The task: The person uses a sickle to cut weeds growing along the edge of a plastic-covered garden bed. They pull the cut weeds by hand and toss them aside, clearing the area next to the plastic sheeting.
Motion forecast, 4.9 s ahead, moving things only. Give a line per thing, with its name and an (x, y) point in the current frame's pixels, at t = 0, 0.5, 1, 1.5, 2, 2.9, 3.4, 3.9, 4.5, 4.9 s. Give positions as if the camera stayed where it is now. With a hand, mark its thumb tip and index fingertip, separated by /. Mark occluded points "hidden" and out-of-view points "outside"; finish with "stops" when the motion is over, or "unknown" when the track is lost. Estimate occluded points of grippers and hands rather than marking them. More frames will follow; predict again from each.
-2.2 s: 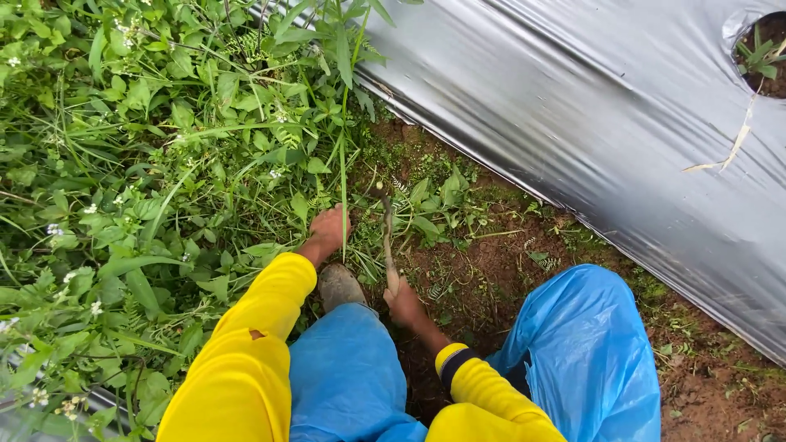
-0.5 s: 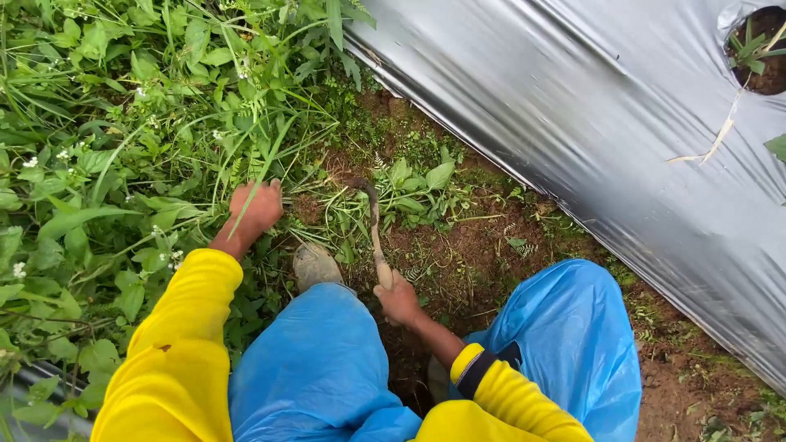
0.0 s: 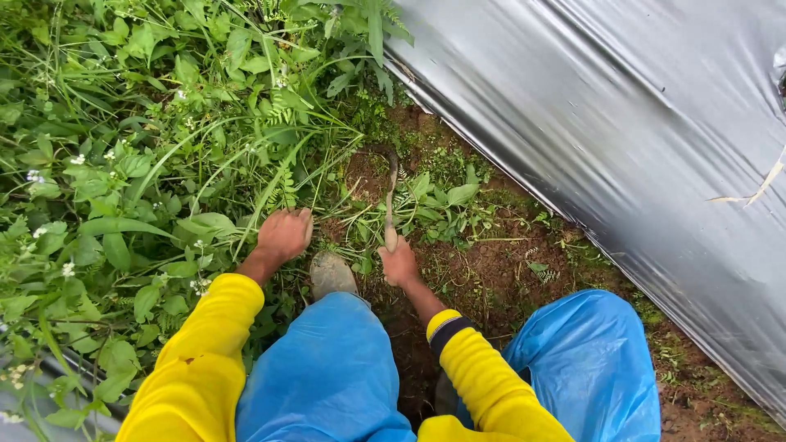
sickle with wooden handle: (391, 203) (395, 226) (407, 212) (405, 171) (403, 180) (415, 223) (386, 232) (405, 160) (400, 215) (414, 188)
left hand: (310, 222)/(304, 223) (378, 214)/(404, 189) (351, 156)/(360, 141) (353, 149)/(357, 146) (351, 162)/(353, 164) (361, 168)/(352, 171) (365, 162)/(351, 162) (348, 167)/(340, 160) (361, 164)/(375, 149) (358, 144)/(373, 125)
right hand: (382, 247)/(391, 242) (381, 268)/(392, 263) (398, 260)/(419, 251) (400, 220)/(410, 219) (401, 231)/(410, 227) (404, 267)/(426, 259) (377, 282)/(398, 271) (399, 212)/(411, 207) (395, 264)/(416, 252) (402, 237)/(421, 229)

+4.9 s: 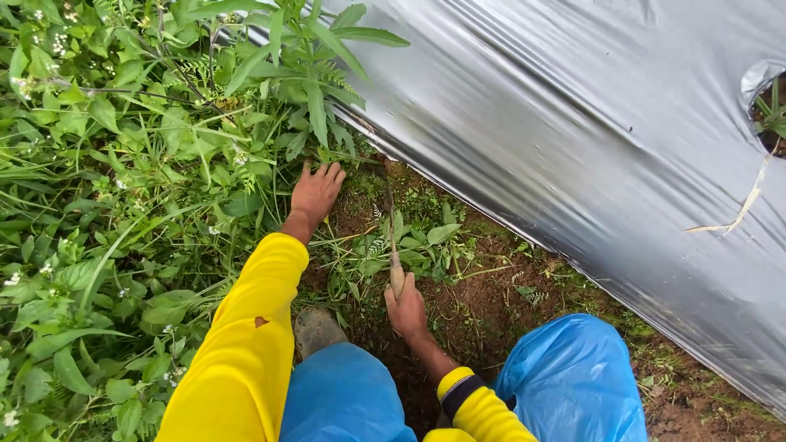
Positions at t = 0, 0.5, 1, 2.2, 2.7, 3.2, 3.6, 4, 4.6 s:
sickle with wooden handle: (392, 233) (394, 230) (403, 225) (363, 132) (375, 250) (360, 142) (384, 253) (413, 259) (441, 292)
tall weed with long narrow leaves: (307, 55) (307, 48) (193, 153) (206, 228) stops
left hand: (327, 197)/(341, 174) (327, 163)/(341, 143) (316, 157)/(313, 135) (309, 174)/(307, 168) (309, 200)/(309, 197) (320, 214)/(304, 201) (338, 258)/(310, 233) (354, 258)/(321, 230) (411, 285)/(400, 228)
right hand: (385, 287)/(405, 273) (384, 285)/(395, 278) (393, 283)/(405, 275) (367, 224)/(384, 207) (383, 292)/(396, 267) (357, 227)/(375, 214) (391, 309)/(403, 293) (406, 316)/(428, 297) (400, 334)/(402, 339)

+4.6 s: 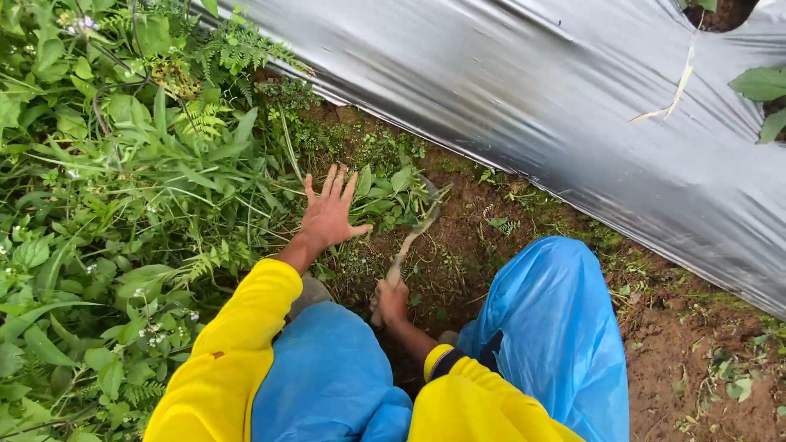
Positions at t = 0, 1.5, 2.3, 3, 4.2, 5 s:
sickle with wooden handle: (411, 237) (397, 205) (467, 14) (470, 3) (466, 5) (464, 10)
bunch of broad-leaved weeds: (383, 194) (277, 118) (326, 141) stops
left hand: (375, 228)/(357, 175) (282, 159)/(253, 122) (397, 186)/(384, 168) (383, 173)/(374, 163) (401, 218)/(387, 194) (397, 224)/(380, 199)
right hand: (378, 284)/(381, 287) (374, 263)/(388, 254) (520, 88)/(536, 80) (518, 82)/(533, 83) (514, 87)/(531, 84) (512, 89)/(531, 86)

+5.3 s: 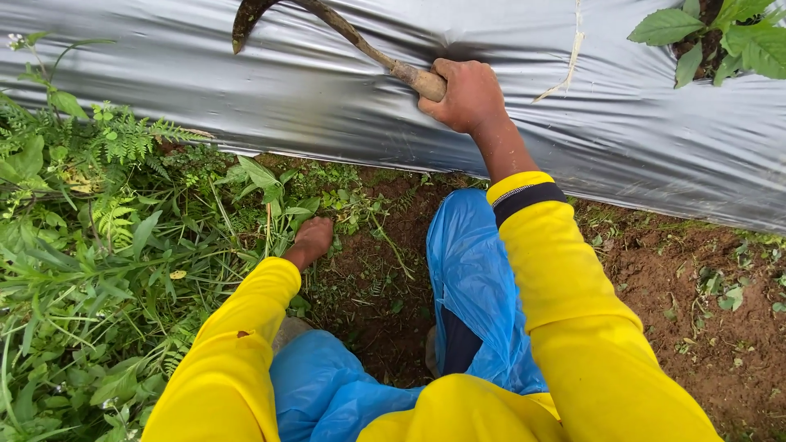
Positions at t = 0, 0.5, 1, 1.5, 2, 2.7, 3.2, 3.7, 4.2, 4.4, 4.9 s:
sickle with wooden handle: (346, 32) (365, 41) (354, 36) (347, 37) (349, 31) (368, 46) (352, 37) (359, 41) (355, 43) (352, 37) (354, 46)
bunch of broad-leaved weeds: (265, 190) (224, 186) (257, 195) (257, 195) (257, 195) (142, 219) (149, 212) stops
left hand: (317, 238)/(326, 230) (252, 246)/(258, 218) (332, 252)/(315, 231) (328, 248)/(320, 227) (319, 249)/(325, 232) (228, 234)/(227, 218) (312, 219)/(290, 197) (303, 205)/(295, 194) (293, 220)/(296, 225) (259, 246)/(259, 231) (290, 231)/(290, 200)

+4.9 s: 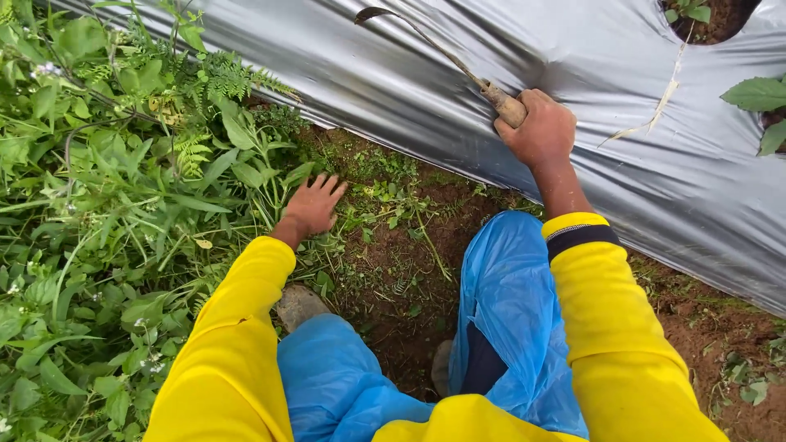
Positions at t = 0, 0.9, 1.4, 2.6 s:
sickle with wooden handle: (450, 55) (447, 63) (447, 66) (441, 76)
left hand: (337, 214)/(344, 185) (282, 199)/(288, 191) (348, 207)/(347, 178) (331, 202)/(329, 209)

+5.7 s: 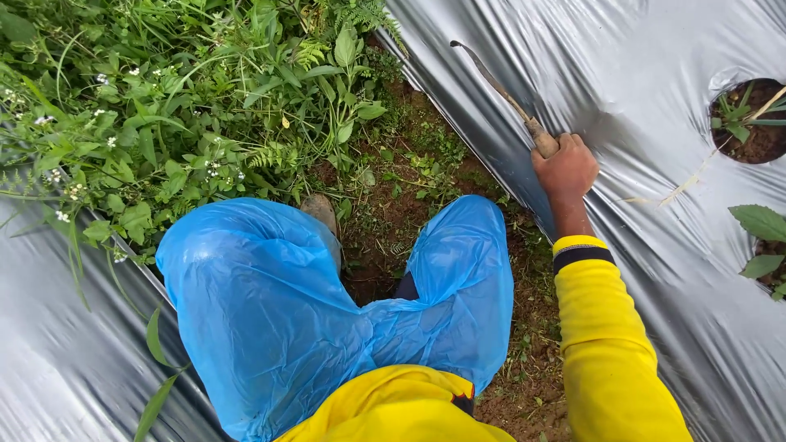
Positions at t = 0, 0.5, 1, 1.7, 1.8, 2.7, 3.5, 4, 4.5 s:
sickle with wooden handle: (504, 92) (500, 88) (518, 93) (489, 118) (488, 120) (492, 116) (444, 58) stops
right hand: (532, 149)/(558, 151) (533, 153)/(557, 151) (539, 162)/(554, 157) (519, 183)/(540, 167) (517, 183)/(539, 166) (527, 173)/(541, 166) (480, 107)/(492, 105) (467, 108)/(487, 104) (472, 109)/(492, 101)

